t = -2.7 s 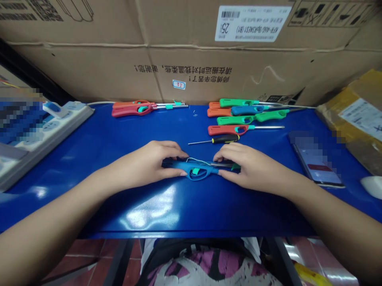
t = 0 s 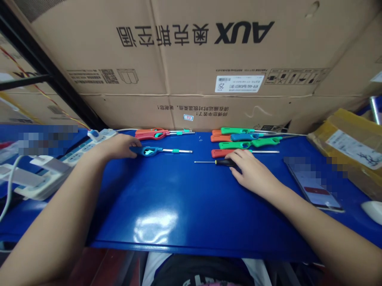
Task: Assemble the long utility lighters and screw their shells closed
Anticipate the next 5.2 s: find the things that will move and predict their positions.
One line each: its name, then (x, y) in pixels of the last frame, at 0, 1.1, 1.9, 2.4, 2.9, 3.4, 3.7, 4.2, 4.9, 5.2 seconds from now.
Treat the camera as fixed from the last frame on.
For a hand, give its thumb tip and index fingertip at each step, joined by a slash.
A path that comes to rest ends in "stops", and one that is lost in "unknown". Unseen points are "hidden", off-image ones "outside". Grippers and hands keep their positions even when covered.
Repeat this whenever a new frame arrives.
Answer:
blue long utility lighter: (154, 151) hidden (158, 142) stops
red long utility lighter: (234, 152) (237, 152) (227, 169) (223, 178) (214, 176) (213, 178) stops
black and yellow screwdriver: (221, 162) (235, 166) (234, 170) (233, 131) (220, 163) (216, 163) (205, 162) (205, 165) (213, 159) (213, 160)
right hand: (233, 167)/(226, 162) (237, 166)/(236, 165) (233, 171)/(233, 169) (232, 142)/(234, 131) (223, 151)/(225, 149) (211, 164)/(215, 149) (192, 168)/(208, 159) (203, 167)/(198, 158) (208, 158)/(205, 154) (209, 159)/(205, 153)

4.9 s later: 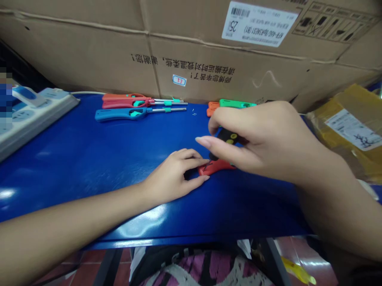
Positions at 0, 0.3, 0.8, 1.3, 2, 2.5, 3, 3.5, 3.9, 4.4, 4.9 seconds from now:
black and yellow screwdriver: (224, 138) (224, 141) (221, 138) (223, 136) (222, 140) (227, 140) (223, 139) (220, 140) (218, 141) (225, 140) (224, 146)
left hand: (209, 175)/(212, 167) (207, 177)/(212, 168) (207, 176)/(212, 168) (207, 177)/(212, 169) (208, 178)/(212, 169) (207, 176)/(210, 169) (207, 176)/(206, 171) stops
right hand: (215, 137)/(208, 132) (217, 138)/(208, 130) (218, 142)/(207, 128) (217, 138)/(209, 128) (217, 139)/(209, 124) (218, 141)/(211, 130) (210, 141)/(204, 121) (212, 144)/(196, 120) (213, 144)/(201, 123) (213, 140)/(206, 126) (211, 147)/(207, 133)

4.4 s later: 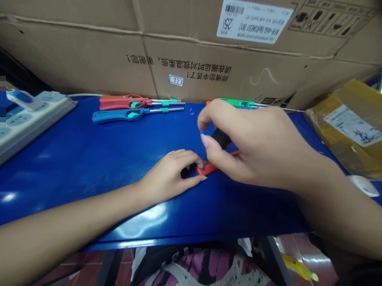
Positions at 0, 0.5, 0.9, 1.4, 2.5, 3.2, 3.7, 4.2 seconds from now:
red long utility lighter: (215, 166) (216, 166) (218, 165) (229, 157) (218, 164) (229, 158) (226, 159) (222, 160)
black and yellow screwdriver: (220, 140) (218, 146) (223, 142) (220, 141) (220, 139) (222, 147) (231, 155) (239, 163)
right hand: (207, 140)/(201, 126) (204, 147)/(202, 133) (211, 140)/(208, 135) (212, 142)/(208, 132) (216, 137)/(201, 125) (208, 145)/(203, 135) unknown

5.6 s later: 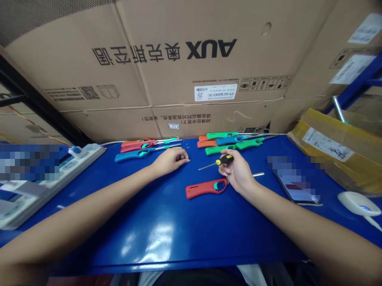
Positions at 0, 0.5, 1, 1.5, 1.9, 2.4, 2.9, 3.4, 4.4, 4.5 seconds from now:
red long utility lighter: (216, 187) (216, 187) (217, 187) (184, 199) (190, 206) (184, 224) (174, 224) stops
black and yellow screwdriver: (220, 162) (220, 161) (204, 157) (203, 169) stops
left hand: (189, 160)/(187, 161) (187, 147)/(188, 146) (218, 201)/(215, 186) (190, 207)/(186, 203) (192, 214)/(185, 216) (193, 225)/(176, 245) (196, 212)/(187, 228) (196, 212)/(184, 225) (195, 216)/(180, 226) (195, 213)/(180, 225)
right hand: (226, 151)/(225, 151) (227, 150)/(225, 151) (217, 150)/(214, 155) (213, 166)/(210, 165) (195, 211)/(204, 206) (201, 228)/(212, 229) (199, 218)/(208, 217) (199, 218)/(211, 218) (199, 218)/(202, 221) (200, 217)/(204, 219)

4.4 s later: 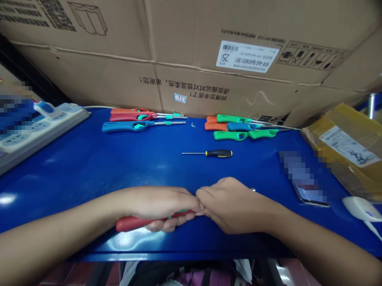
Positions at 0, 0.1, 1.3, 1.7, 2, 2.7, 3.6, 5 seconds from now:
red long utility lighter: (178, 214) (178, 212) (193, 201) (198, 200) (198, 201) (209, 188) (200, 202) (206, 175)
left hand: (205, 209)/(186, 218) (206, 205)/(186, 218) (206, 209)/(184, 222) (209, 207)/(202, 216) (206, 209)/(195, 225) (206, 198)/(194, 191) (193, 204)/(188, 203) (207, 188)/(206, 172)
right hand: (205, 208)/(207, 211) (206, 207)/(209, 209) (204, 208)/(213, 206) (207, 203)/(213, 203) (207, 205)/(215, 204) (206, 197)/(214, 203) unknown

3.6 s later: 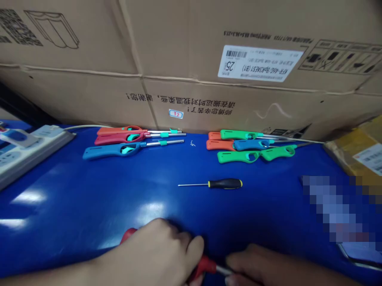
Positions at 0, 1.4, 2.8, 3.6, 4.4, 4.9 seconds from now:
red long utility lighter: (203, 265) (208, 236) (193, 225) (184, 227) (183, 228) (185, 231)
left hand: (193, 269)/(186, 266) (212, 262)/(210, 223) (196, 245)/(201, 205) (199, 240)/(195, 212) (196, 244)/(192, 209) (201, 252)/(192, 215)

